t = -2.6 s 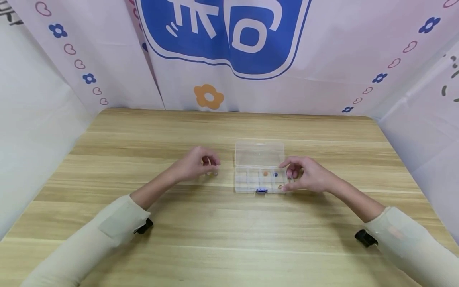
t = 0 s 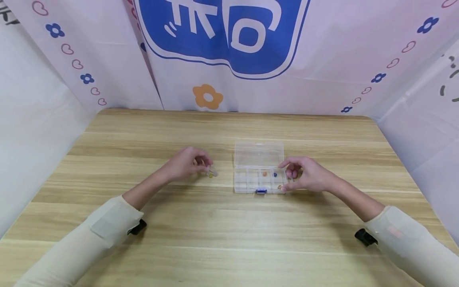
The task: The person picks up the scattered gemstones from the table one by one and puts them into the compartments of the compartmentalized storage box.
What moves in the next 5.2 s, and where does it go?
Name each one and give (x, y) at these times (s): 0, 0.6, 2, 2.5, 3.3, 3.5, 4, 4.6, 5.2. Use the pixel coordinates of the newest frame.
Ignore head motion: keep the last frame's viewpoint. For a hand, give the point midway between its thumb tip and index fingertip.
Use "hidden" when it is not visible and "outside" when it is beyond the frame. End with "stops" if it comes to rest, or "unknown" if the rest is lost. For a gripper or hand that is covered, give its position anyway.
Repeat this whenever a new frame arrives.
clear white gemstone: (209, 169) (213, 169) (235, 166) (242, 165) (255, 170) (257, 172) (262, 176) (264, 178) (268, 180)
left hand: (203, 168) (209, 171) (228, 165) (235, 165) (248, 170) (250, 172) (256, 176) (258, 179) (261, 180)

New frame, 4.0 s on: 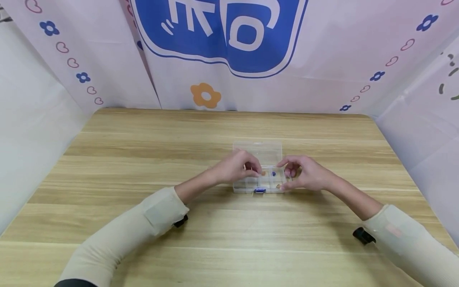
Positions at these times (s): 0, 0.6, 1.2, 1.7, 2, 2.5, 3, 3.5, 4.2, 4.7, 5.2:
left hand: (254, 176) (257, 178) (260, 179) (257, 177) (249, 176) (231, 172) (214, 168) (207, 172) (201, 175) stops

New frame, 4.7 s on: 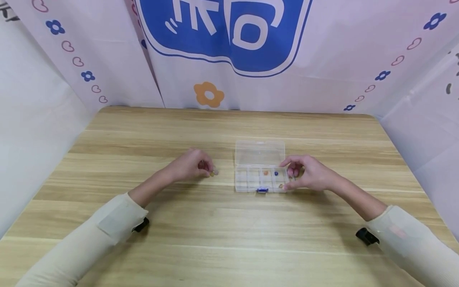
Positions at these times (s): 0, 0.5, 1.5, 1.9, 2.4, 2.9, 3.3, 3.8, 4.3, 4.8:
pale translucent gemstone: (212, 170) (212, 170) (216, 167) (224, 165) (231, 165) (235, 165) (239, 165) (245, 167) (247, 167) (250, 168)
left hand: (204, 174) (204, 173) (209, 168) (218, 167) (225, 166) (229, 166) (233, 166) (237, 168) (240, 168) (243, 169)

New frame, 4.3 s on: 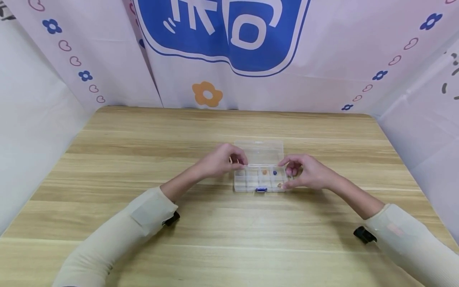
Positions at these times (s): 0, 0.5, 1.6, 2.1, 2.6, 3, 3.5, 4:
left hand: (239, 167) (242, 169) (247, 169) (236, 167) (218, 166) (210, 169) (207, 174) (206, 174)

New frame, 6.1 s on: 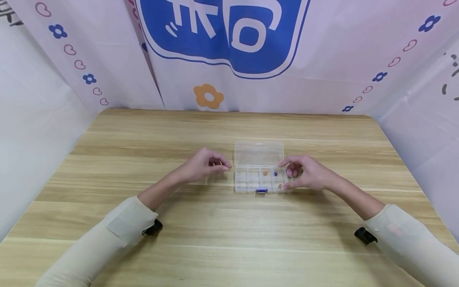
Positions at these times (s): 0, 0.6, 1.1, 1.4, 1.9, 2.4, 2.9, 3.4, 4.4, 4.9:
yellow gemstone: (229, 169) (232, 169) (235, 170) (240, 171) (245, 173) (250, 175) (253, 178) (253, 182) (253, 188) (253, 188)
left hand: (222, 170) (226, 169) (228, 171) (232, 172) (237, 173) (242, 176) (246, 179) (247, 179) (222, 170) (214, 169)

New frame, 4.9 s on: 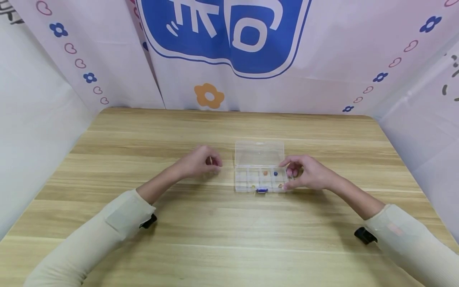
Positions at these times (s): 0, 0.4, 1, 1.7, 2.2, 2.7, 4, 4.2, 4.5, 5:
pale lilac gemstone: hidden (217, 173) (217, 174) (216, 175) (218, 176) (220, 173) (224, 169) (226, 169) (228, 168) (231, 168)
left hand: (214, 168) (214, 172) (212, 174) (211, 176) (212, 177) (215, 175) (218, 171) (220, 170) (222, 169) (225, 169)

